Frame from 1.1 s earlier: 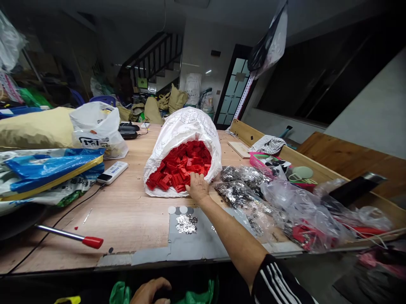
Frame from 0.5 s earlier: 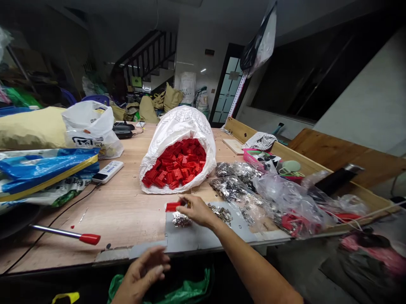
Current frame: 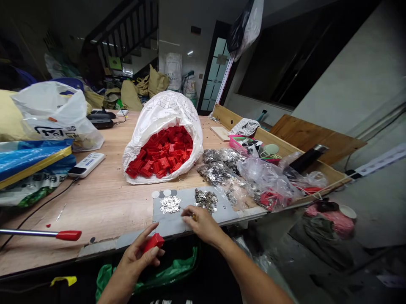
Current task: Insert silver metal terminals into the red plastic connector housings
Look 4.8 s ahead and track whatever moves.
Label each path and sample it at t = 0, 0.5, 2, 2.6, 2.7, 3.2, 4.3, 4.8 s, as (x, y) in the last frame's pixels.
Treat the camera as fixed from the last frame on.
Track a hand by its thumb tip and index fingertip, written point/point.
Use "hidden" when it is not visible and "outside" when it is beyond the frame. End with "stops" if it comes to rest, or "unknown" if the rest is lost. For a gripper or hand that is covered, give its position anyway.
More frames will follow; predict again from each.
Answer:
red plastic connector housing: (154, 243) (153, 248) (165, 244) (173, 245) (174, 245) (171, 235) (165, 242) (166, 247)
small yellow-handled screwdriver: hidden hidden (191, 216) (187, 227) (188, 226) (193, 219) (181, 232) (183, 233)
silver metal terminal: hidden hidden (184, 217) (176, 228) (176, 228) (179, 222) hidden hidden
left hand: (158, 244)/(157, 223) (154, 237)/(159, 229) (168, 232)/(169, 230) (173, 227)/(176, 235) (173, 228)/(176, 236) (173, 234)/(173, 224) (170, 247)/(166, 233) (172, 251)/(169, 239)
right hand: (184, 219)/(183, 218) (196, 206)/(195, 207) (189, 218)/(187, 219) (180, 231)/(179, 232) (180, 231)/(180, 232) (184, 223)/(183, 225) (176, 237)/(172, 242) (172, 242)/(179, 237)

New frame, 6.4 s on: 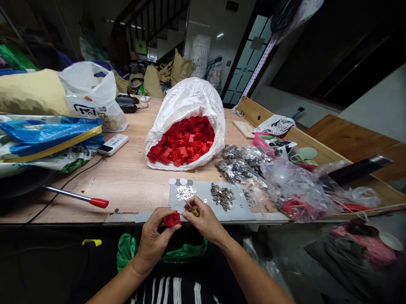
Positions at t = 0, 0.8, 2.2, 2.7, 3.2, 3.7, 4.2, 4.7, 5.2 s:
red plastic connector housing: (172, 220) (175, 219) (174, 209) (175, 211) (175, 210) (176, 219) (175, 223) (175, 228) hidden
small yellow-handled screwdriver: (193, 209) (195, 210) (187, 215) (187, 217) (187, 219) (187, 221) (185, 219) (184, 224) (181, 222)
left hand: (177, 224)/(175, 213) (179, 226)/(175, 211) (177, 216)/(180, 206) (177, 218)/(182, 208) (177, 217)/(182, 206) (173, 212)/(174, 213) (171, 215)/(177, 217) (173, 224)/(171, 229) (168, 243)/(170, 235)
right hand: (185, 212)/(188, 208) (190, 212)/(189, 213) (185, 216)/(182, 217) (185, 218)/(182, 218) (184, 219)/(180, 218) (186, 227)/(179, 209) (186, 220)/(176, 219) (179, 231)/(177, 220) (186, 175)/(184, 167)

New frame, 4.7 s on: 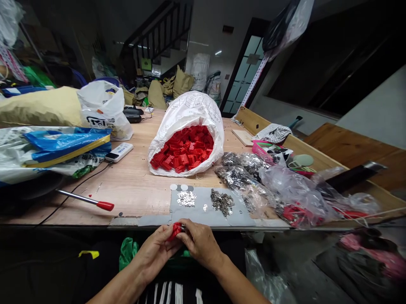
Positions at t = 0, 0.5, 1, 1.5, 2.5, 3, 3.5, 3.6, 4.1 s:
red plastic connector housing: hidden hidden hidden (168, 221) (171, 223) (172, 221) (172, 221) (173, 221) (175, 231)
small yellow-handled screwdriver: (184, 227) (182, 225) (179, 222) (176, 219) (201, 215) (193, 222) (195, 222) (195, 222) (189, 223)
silver metal terminal: hidden hidden hidden hidden (188, 215) (179, 223) (185, 219) (184, 221) hidden
left hand: (174, 227)/(172, 232) (169, 248)/(171, 240) (169, 246)/(171, 242) (174, 232)/(171, 209) (170, 228)/(170, 213) (173, 227)/(170, 213) (174, 227)/(169, 213) (174, 226)/(170, 212) (172, 226)/(180, 225)
right hand: (179, 233)/(177, 224) (187, 181)/(185, 173) (189, 166)/(187, 163) (173, 222)/(170, 222) (193, 213)/(193, 216) (185, 222)/(183, 224) (189, 221)/(186, 223) (188, 222)/(186, 224) (185, 222)/(180, 223)

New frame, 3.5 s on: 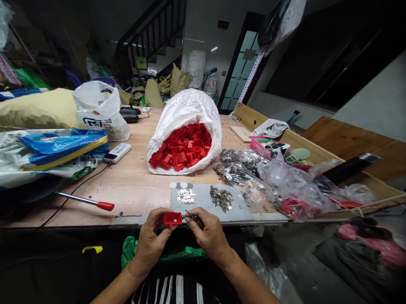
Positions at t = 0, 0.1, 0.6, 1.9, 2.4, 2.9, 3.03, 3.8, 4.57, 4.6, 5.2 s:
red plastic connector housing: (172, 219) (173, 219) (176, 228) (179, 235) (179, 222) (181, 234) (179, 230) (173, 220) stops
left hand: (174, 224)/(169, 211) (174, 223)/(170, 209) (172, 223)/(180, 221) (179, 227)/(183, 214) (183, 228)/(184, 213) (181, 239)/(185, 227) (180, 235)/(182, 223) (175, 224)/(173, 210) (174, 214)/(174, 205) (174, 214)/(174, 204) (175, 218)/(177, 205)
right hand: (189, 218)/(186, 219) (188, 219)/(186, 220) (185, 219)/(180, 220) (184, 228)/(189, 224) (185, 218)/(189, 217) (188, 236)/(187, 225) (187, 233)/(187, 222) (196, 192)/(195, 192) (183, 217)/(184, 220) (183, 217)/(183, 221) (183, 226)/(181, 221)

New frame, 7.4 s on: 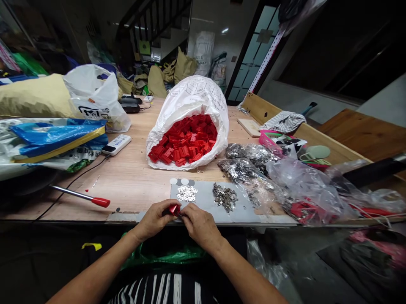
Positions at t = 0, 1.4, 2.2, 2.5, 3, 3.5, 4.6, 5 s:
red plastic connector housing: (174, 209) (175, 221) hidden hidden hidden hidden hidden hidden
red plastic connector housing: hidden hidden hidden hidden (166, 190) (167, 229) (167, 234) (171, 228)
small yellow-handled screwdriver: hidden (185, 219) hidden hidden hidden (192, 225) (246, 218) (208, 227)
left hand: (176, 216)/(181, 206) (172, 213)/(176, 215) (168, 243)/(171, 233) (167, 240)/(169, 234) (165, 235)/(169, 231) (173, 238)/(168, 224) (175, 233)/(175, 218) (177, 235)/(174, 220)
right hand: (185, 217)/(180, 216) (184, 222)/(177, 222) (184, 189)/(184, 178) (178, 165)/(183, 158) (166, 187)/(174, 183) (182, 227)/(184, 228) (238, 212)/(236, 213) (200, 229)/(197, 230)

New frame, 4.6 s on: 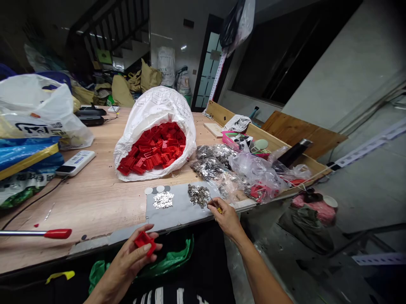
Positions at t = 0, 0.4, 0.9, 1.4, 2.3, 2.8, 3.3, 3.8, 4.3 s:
red plastic connector housing: (145, 243) (148, 236) (150, 242) (150, 243) (155, 248) (154, 249) (145, 237) (142, 232) (147, 237)
small yellow-handled screwdriver: (217, 208) (183, 225) (169, 237) (171, 236) (171, 235) (171, 239) (173, 216) (175, 200) (164, 222)
silver metal terminal: hidden (170, 231) (159, 236) hidden hidden hidden hidden hidden hidden
left hand: (152, 240)/(153, 225) (155, 241)/(152, 228) (158, 246)/(155, 234) (157, 247)/(153, 234) (162, 251)/(160, 235) (161, 256)/(160, 240) (151, 241)/(148, 228) (150, 235)/(145, 223) (155, 240)/(153, 227)
right hand: (210, 205)/(209, 206) (176, 228)/(174, 231) (165, 238)/(159, 241) (163, 239)/(158, 243) (159, 243)/(168, 238) (164, 249)/(166, 240) (176, 195)/(173, 194) (168, 203)/(169, 203) (155, 227)/(156, 226)

